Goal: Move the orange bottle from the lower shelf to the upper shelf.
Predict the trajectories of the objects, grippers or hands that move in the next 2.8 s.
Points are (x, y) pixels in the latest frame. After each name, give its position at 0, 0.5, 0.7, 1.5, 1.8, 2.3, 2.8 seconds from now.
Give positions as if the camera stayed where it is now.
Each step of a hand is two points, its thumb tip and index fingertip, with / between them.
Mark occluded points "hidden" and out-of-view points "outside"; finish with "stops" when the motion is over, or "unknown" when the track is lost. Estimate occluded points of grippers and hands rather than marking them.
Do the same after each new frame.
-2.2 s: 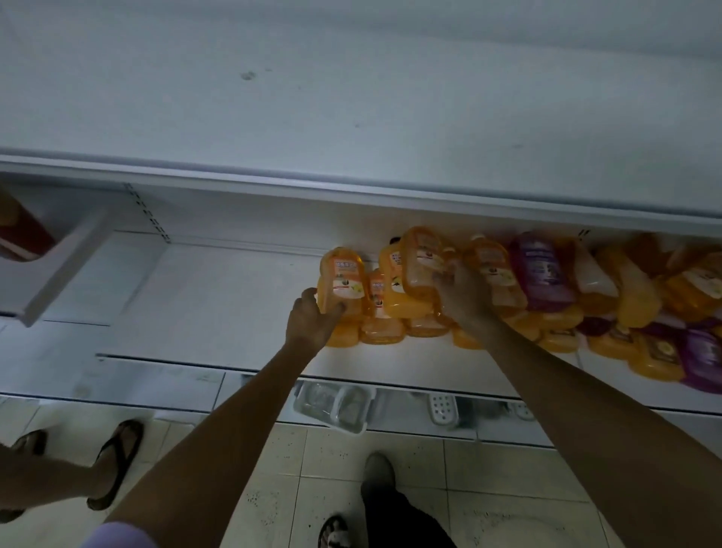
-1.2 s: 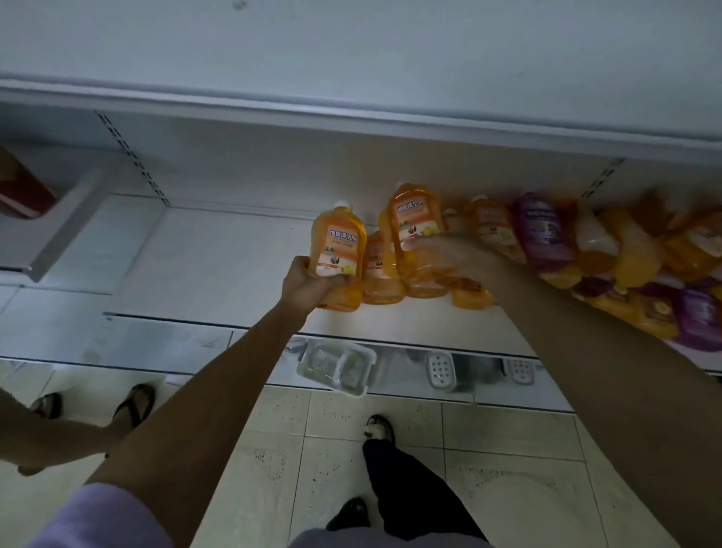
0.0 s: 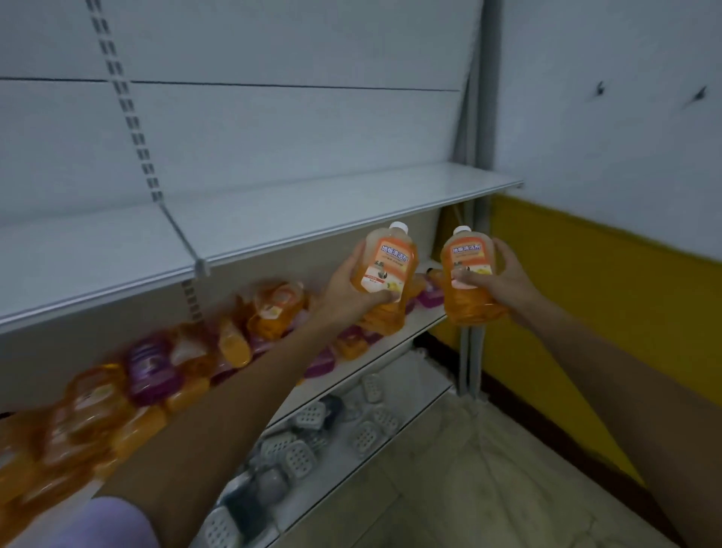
orange bottle with white cap: (386, 272) (442, 162) (440, 153) (455, 157) (456, 159) (460, 166) hidden
orange bottle with white cap: (470, 275) (515, 186) (512, 159) (478, 155) (476, 155) (480, 148) hidden
left hand: (398, 295)/(366, 237) (451, 168)/(423, 130) (450, 157)/(425, 127) (479, 168)/(440, 151) (465, 172)/(444, 149) (437, 162)/(415, 152) (377, 275)/(350, 277)
right hand: (454, 272)/(486, 239) (504, 185)/(533, 156) (500, 157)/(529, 134) (463, 152)/(459, 154) (462, 149)/(457, 148) (426, 139)/(417, 123) (347, 219)/(324, 200)

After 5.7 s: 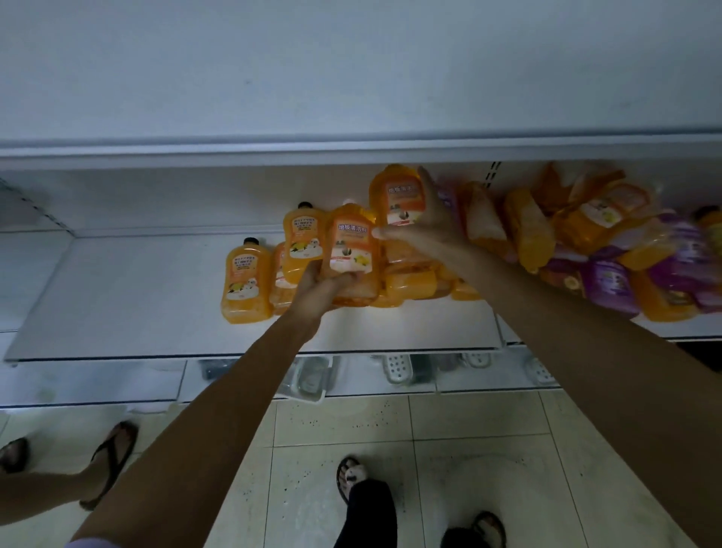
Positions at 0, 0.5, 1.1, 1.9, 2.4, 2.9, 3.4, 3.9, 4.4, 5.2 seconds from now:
orange bottle with white cap: (352, 254) (580, 326) hidden outside outside outside outside outside hidden hidden
orange bottle with white cap: (400, 209) (692, 318) outside outside outside outside outside outside hidden hidden
left hand: (361, 275)/(337, 255) (578, 343)/(515, 286) outside outside outside outside outside outside outside (373, 368)/(347, 352)
right hand: (376, 231)/(414, 176) (628, 336)/(695, 233) unknown

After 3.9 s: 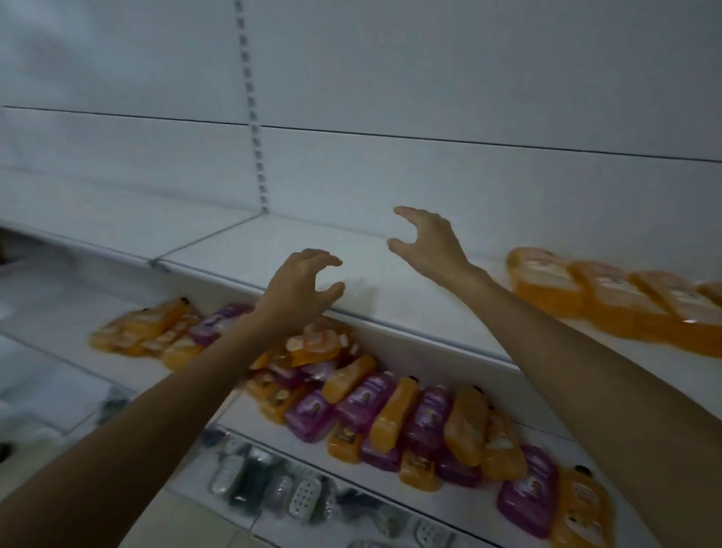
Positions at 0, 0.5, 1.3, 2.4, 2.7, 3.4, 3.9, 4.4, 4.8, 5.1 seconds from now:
orange bottle with black cap: (116, 331) (116, 331) (116, 331) (118, 327) (103, 340) outside outside (76, 202) (145, 204) (146, 199)
orange bottle with black cap: (158, 319) (158, 319) (158, 319) (158, 317) (155, 327) (42, 343) outside (111, 210) (172, 208) (183, 205)
left hand: (341, 283)/(339, 261) (55, 366)/(61, 349) (49, 342)/(54, 336) (114, 334)/(103, 331) (98, 347)/(93, 347) outside outside (71, 202)/(74, 180) (139, 190)/(144, 189) (141, 198)/(154, 187)
right hand: (389, 239)/(396, 205) (117, 324)/(119, 299) (116, 324)/(128, 321) (138, 314)/(170, 321) (125, 332)/(164, 329) (16, 355)/(81, 309) outside/(30, 214) (102, 205)/(158, 179) (164, 192)/(207, 195) (172, 187)/(215, 194)

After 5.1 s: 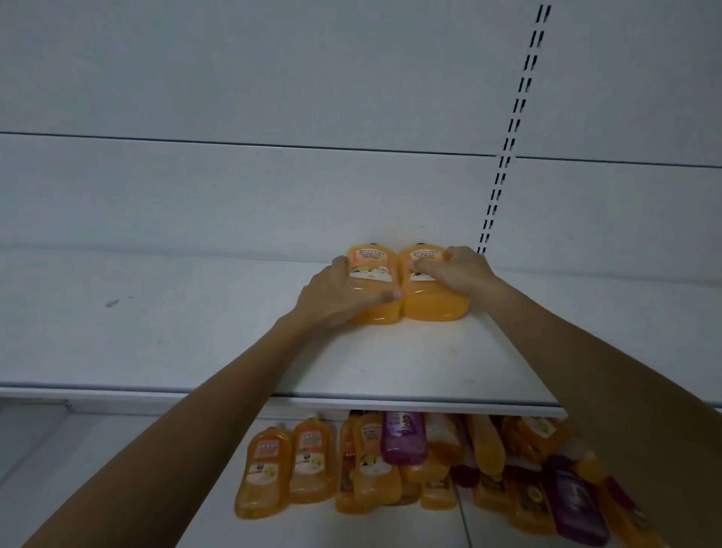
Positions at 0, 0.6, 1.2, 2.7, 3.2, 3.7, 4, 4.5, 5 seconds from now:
orange bottle with white cap: (264, 471) (264, 471) hidden (257, 492) outside outside outside outside outside
orange bottle with white cap: (311, 460) (311, 460) (311, 460) (300, 478) outside outside outside outside outside
left hand: (396, 286)/(353, 257) (376, 329)/(336, 279) outside (265, 514)/(229, 503) outside outside outside outside outside
right hand: (404, 257)/(436, 255) (432, 284)/(450, 239) outside/(396, 484) (271, 493)/(322, 456) outside/(361, 485) outside outside outside outside

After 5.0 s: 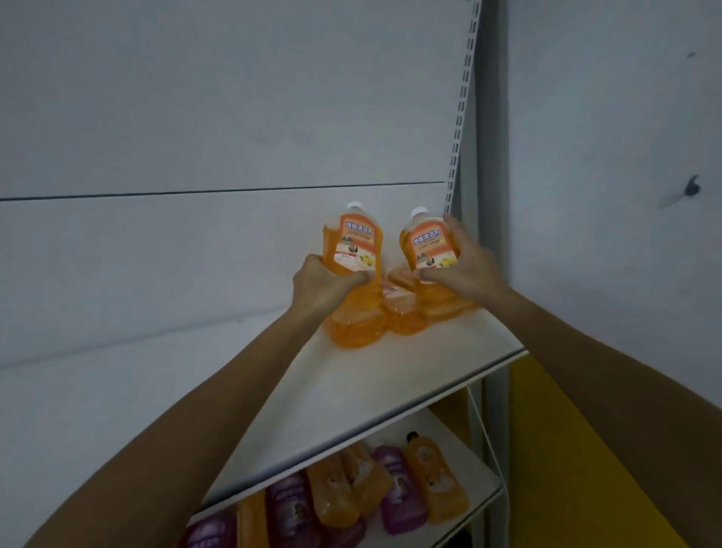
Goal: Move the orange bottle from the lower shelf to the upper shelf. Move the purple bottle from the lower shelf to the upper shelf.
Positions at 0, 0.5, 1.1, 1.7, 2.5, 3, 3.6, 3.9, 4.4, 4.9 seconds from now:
orange bottle with white cap: (355, 254) (348, 282) (345, 278) (345, 278) hidden hidden hidden hidden hidden hidden
orange bottle with white cap: (432, 255) (415, 259) (422, 272) hidden hidden hidden hidden hidden hidden hidden
right hand: (413, 270)/(442, 214) (396, 257)/(402, 231) (397, 225)/(398, 203) outside outside outside outside outside outside outside

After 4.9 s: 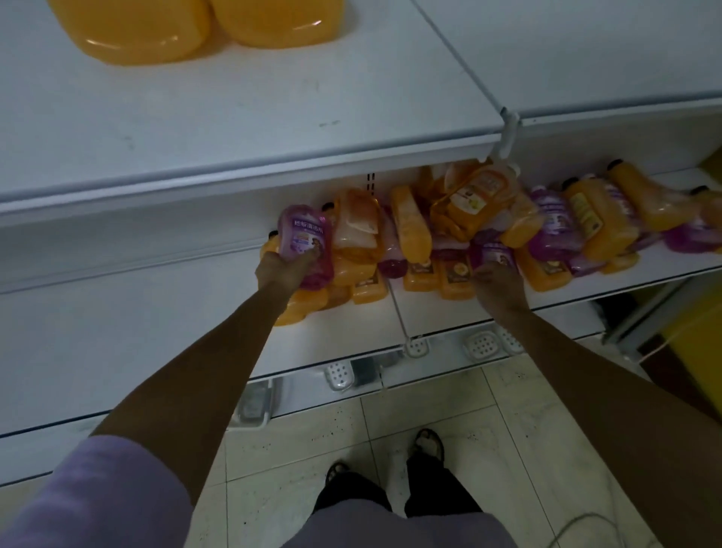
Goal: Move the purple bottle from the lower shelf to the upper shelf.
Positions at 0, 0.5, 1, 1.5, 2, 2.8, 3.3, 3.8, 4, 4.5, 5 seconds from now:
purple bottle with white cap: (305, 245) (317, 255) (427, 250) (444, 286) (357, 340) hidden hidden hidden hidden outside outside
purple bottle with white cap: (554, 224) (554, 224) (550, 221) (539, 223) (570, 228) outside hidden outside outside outside outside
left hand: (316, 248)/(289, 254) (333, 260)/(310, 269) (472, 267)/(448, 258) (476, 306)/(472, 293) (411, 362)/(377, 357) unknown
right hand: (465, 275)/(471, 277) (516, 270)/(514, 275) (563, 232)/(569, 228) (528, 241)/(542, 214) (562, 229)/(571, 216) outside unknown

